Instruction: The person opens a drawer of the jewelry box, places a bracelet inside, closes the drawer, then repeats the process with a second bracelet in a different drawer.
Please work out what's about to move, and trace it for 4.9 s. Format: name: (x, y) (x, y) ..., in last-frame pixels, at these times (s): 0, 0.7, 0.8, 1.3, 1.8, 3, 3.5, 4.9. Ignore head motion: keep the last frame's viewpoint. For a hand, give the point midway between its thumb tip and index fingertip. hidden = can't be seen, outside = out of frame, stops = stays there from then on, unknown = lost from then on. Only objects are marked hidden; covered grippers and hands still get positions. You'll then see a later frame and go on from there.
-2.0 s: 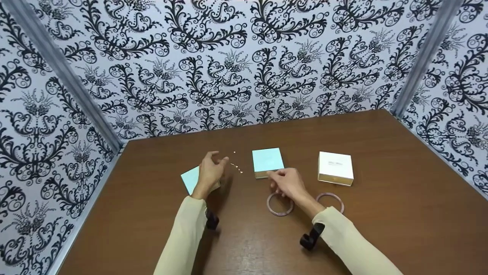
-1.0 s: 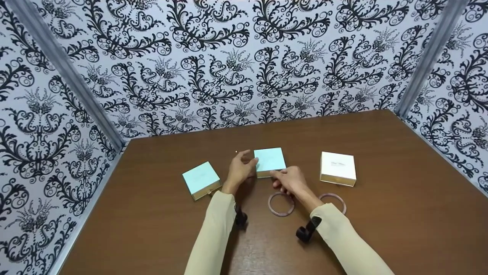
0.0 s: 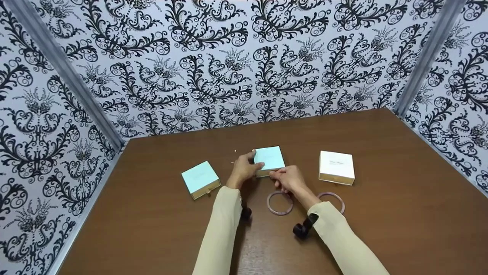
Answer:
right hand: (272, 179) (272, 179) (272, 180) (274, 185) (276, 189) (278, 194) (280, 196) (280, 199)

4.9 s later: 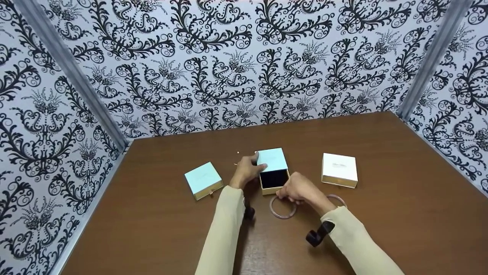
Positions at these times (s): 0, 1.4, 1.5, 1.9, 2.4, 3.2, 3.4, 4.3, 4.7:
pink bangle bracelet: (283, 206) (283, 206) (283, 206) (283, 206) (283, 206) (283, 210) (283, 212) (282, 192) (281, 187)
right hand: (283, 201) (284, 204) (284, 204) (285, 204) (289, 206) (294, 209) (294, 208) (294, 190) (293, 185)

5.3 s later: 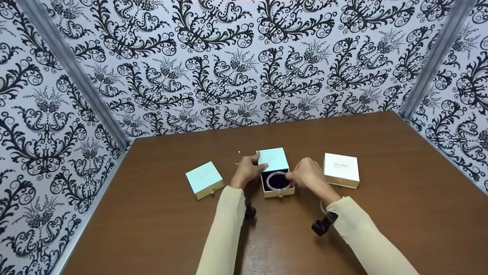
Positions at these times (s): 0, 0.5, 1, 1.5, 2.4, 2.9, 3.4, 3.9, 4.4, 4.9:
right hand: (292, 182) (289, 181) (289, 179) (287, 179) (288, 184) (288, 195) (281, 199) stops

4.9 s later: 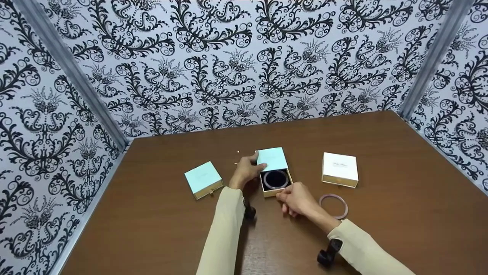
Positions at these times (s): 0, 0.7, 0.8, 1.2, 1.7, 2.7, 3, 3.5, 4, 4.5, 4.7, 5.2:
drawer of light blue jewelry box: (276, 183) (275, 182) (275, 182) (274, 181) (274, 179) (272, 177) (272, 176) stops
right hand: (278, 201) (277, 197) (277, 197) (277, 195) (277, 193) (275, 189) (275, 188) (273, 185) (274, 184) stops

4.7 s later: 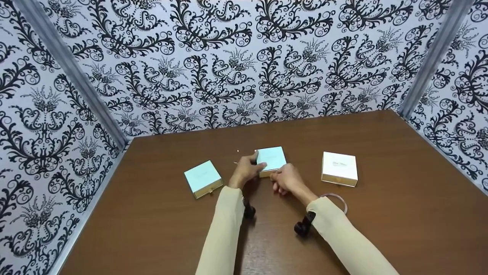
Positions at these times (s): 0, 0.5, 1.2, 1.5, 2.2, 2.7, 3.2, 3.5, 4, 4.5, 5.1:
left hand: (263, 159) (263, 159) (263, 159) (264, 159) (266, 161) (275, 163) (297, 167) (311, 171) (329, 180) (338, 183) (342, 186)
right hand: (273, 181) (273, 180) (272, 180) (272, 181) (277, 181) (307, 170) (336, 157) (347, 154) (348, 156) stops

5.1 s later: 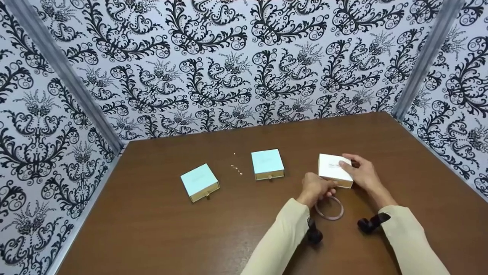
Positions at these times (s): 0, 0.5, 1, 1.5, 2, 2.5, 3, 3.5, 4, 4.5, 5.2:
left hand: (338, 187) (338, 189) (338, 191) (337, 193) (338, 196) (338, 199) (338, 201) (338, 204) (337, 208) (337, 210) (337, 213)

